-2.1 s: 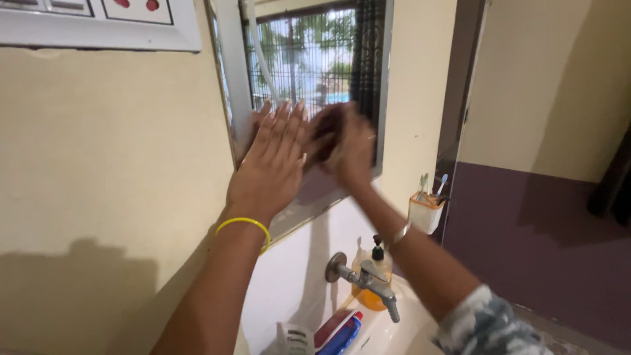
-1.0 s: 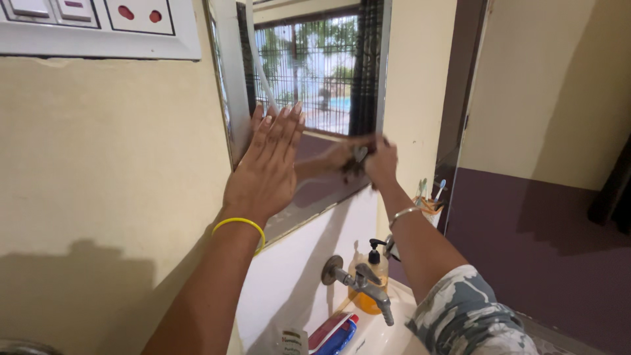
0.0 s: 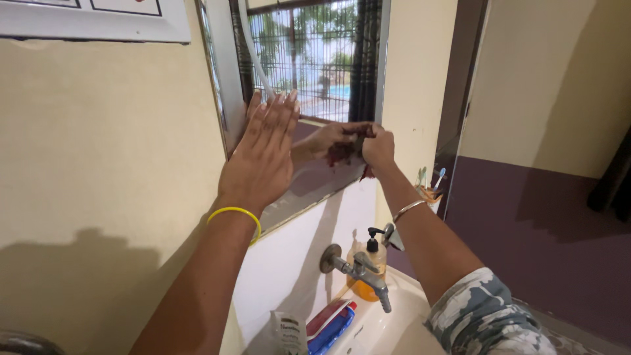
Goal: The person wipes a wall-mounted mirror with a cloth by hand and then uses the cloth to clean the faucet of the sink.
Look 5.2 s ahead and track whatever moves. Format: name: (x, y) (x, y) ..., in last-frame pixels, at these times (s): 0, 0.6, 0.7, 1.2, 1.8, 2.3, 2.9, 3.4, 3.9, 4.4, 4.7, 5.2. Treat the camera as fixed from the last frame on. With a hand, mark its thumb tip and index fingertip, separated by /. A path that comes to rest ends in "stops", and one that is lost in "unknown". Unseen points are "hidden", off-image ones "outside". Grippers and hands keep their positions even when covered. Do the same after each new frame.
dark red cloth: (365, 148) (342, 172) (306, 185) (308, 184) (311, 190) (357, 172) (369, 181) (271, 234) (312, 177) (223, 60) (236, 103) (228, 32)
left hand: (287, 150)/(292, 103) (289, 151)/(290, 105) (289, 153)/(292, 106) (286, 164)/(290, 121) (283, 165)/(293, 123) (276, 164)/(290, 124) (280, 168)/(290, 127) (277, 163)/(283, 123) (278, 184)/(260, 109) (243, 203)/(214, 88) (230, 154)/(221, 94) (238, 166)/(228, 96)
right hand: (371, 141)/(365, 136) (344, 171)/(351, 150) (313, 191)/(318, 161) (315, 182)/(320, 159) (319, 182)/(317, 173) (356, 181)/(364, 160) (370, 178)/(364, 172) (279, 232)/(269, 218) (316, 180)/(302, 156) (233, 63)/(214, 19) (243, 106)/(222, 73) (249, 40)/outside

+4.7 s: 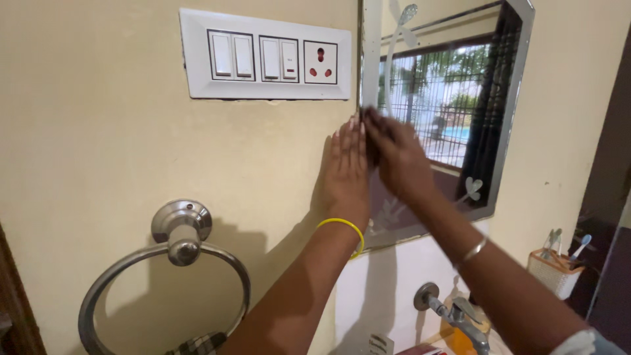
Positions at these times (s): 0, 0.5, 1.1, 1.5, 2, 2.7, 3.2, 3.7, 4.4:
dark red cloth: (372, 140) (377, 92) (439, 44) (448, 23) (428, 13) (457, 53) (460, 10) outside (463, 5)
left hand: (359, 175)/(362, 132) (363, 185)/(366, 134) (393, 95)/(402, 42) (402, 92)/(412, 37) (397, 105)/(406, 55) (422, 89)/(429, 26) (461, 35)/outside (486, 26)/outside (457, 34)/(484, 14)
right hand: (376, 142)/(367, 119) (390, 97)/(377, 68) (436, 64)/(440, 33) (442, 52)/(455, 8) (428, 31)/outside (446, 62)/(474, 33) (470, 91)/(486, 63) (429, 170)/(477, 94) (426, 176)/(463, 96)

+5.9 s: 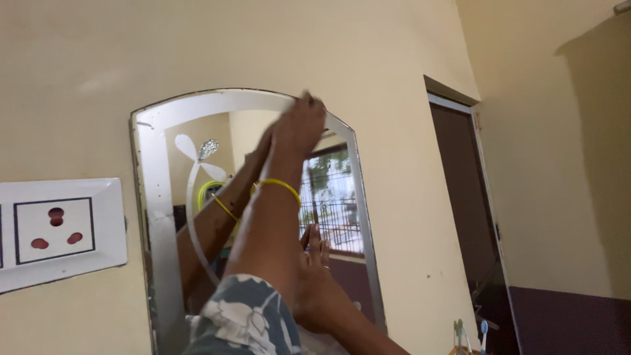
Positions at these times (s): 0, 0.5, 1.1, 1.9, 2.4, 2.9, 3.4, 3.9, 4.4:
dark red cloth: (310, 106) (351, 157) (294, 212) (244, 282) (254, 304) (258, 188) (314, 250) (284, 197) (267, 254)
left hand: (315, 117)/(315, 103) (347, 174)/(352, 173) (285, 222)/(301, 210) (240, 311)/(260, 287) (284, 310)/(304, 284) (274, 221)/(281, 202) (306, 244)/(303, 244) (294, 214)/(298, 234) (300, 220)/(301, 236)
right hand: (276, 299)/(291, 235) (278, 298)/(278, 254) (269, 329)/(295, 225) (272, 330)/(301, 226) (281, 321)/(303, 228) (278, 323)/(343, 257) (270, 326)/(309, 272) (275, 331)/(342, 269) (284, 324)/(337, 269)

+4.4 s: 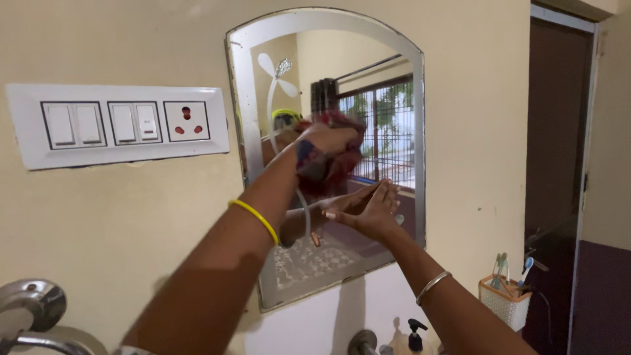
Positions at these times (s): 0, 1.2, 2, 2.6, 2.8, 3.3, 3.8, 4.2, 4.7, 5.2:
dark red cloth: (330, 158) (334, 125) (387, 107) (361, 11) (420, 102) (372, 14) (424, 161) (339, 27) (343, 136) (326, 218)
left hand: (359, 130)/(360, 146) (365, 156)/(344, 117) (374, 137)/(386, 106) (355, 24)/(357, 11) (409, 113)/(410, 119) (347, 18)/(351, 14) (430, 158)/(429, 162) (327, 44)/(340, 28) (342, 148)/(352, 142) (317, 228)/(320, 229)
right hand: (340, 218)/(389, 183) (337, 219)/(390, 181) (341, 221)/(392, 180) (347, 227)/(401, 190) (363, 226)/(399, 188) (346, 226)/(403, 188) (355, 225)/(400, 186) (348, 228)/(403, 190) (350, 229)/(401, 192) (352, 232)/(402, 193)

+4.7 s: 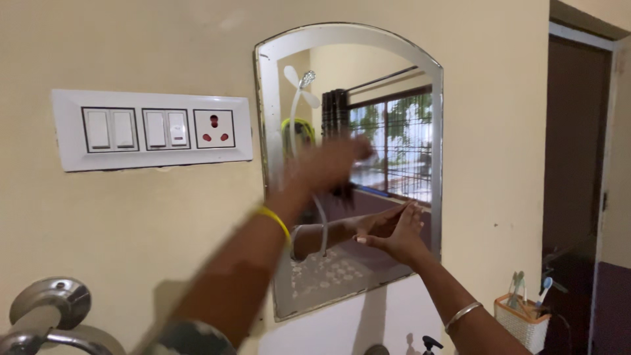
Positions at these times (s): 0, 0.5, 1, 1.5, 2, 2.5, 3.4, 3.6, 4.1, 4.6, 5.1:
dark red cloth: (362, 150) (341, 230) (305, 169) (341, 296) (365, 294) (337, 221) (331, 242) (377, 250) (409, 228) (395, 162) (321, 154)
left hand: (360, 161)/(370, 156) (333, 240)/(335, 240) (287, 186)/(302, 171) (316, 325)/(336, 296) (351, 316)/(347, 278) (319, 238)/(318, 207) (328, 247)/(320, 213) (330, 248)/(321, 213) (333, 252)/(320, 214) (333, 257)/(301, 210) (337, 259)/(299, 210)
right hand: (363, 242)/(415, 207) (365, 244)/(416, 208) (355, 248)/(408, 212) (357, 267)/(372, 263) (368, 283)/(364, 274) (325, 249)/(324, 223) (312, 269)/(327, 241) (357, 268)/(366, 249) (418, 218)/(422, 204) (385, 184)/(397, 169) (315, 181)/(311, 173)

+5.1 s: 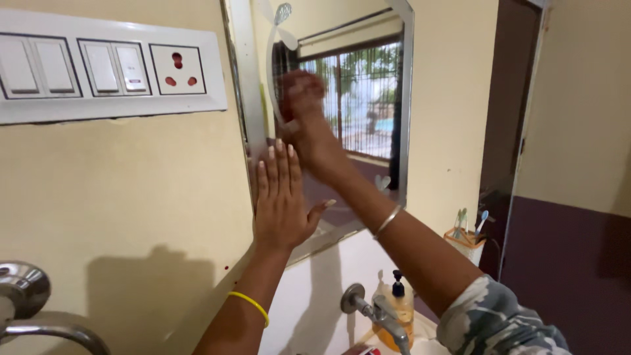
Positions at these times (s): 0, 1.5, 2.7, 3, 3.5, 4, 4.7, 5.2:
dark red cloth: (302, 89) (357, 75) (407, 34) outside outside (412, 6) (405, 13) (328, 31)
left hand: (331, 196)/(287, 149) (324, 76)/(299, 15) (321, 66)/(299, 11) (322, 66)/(298, 8) (319, 69)/(296, 11) (320, 64)/(296, 6) (315, 70)/(296, 9) (311, 72)/(299, 7)
right hand: (297, 119)/(290, 112) (330, 99)/(345, 63) (405, 38)/(402, 22) outside outside (413, 14)/outside (406, 19)/(398, 7) (328, 70)/(327, 40)

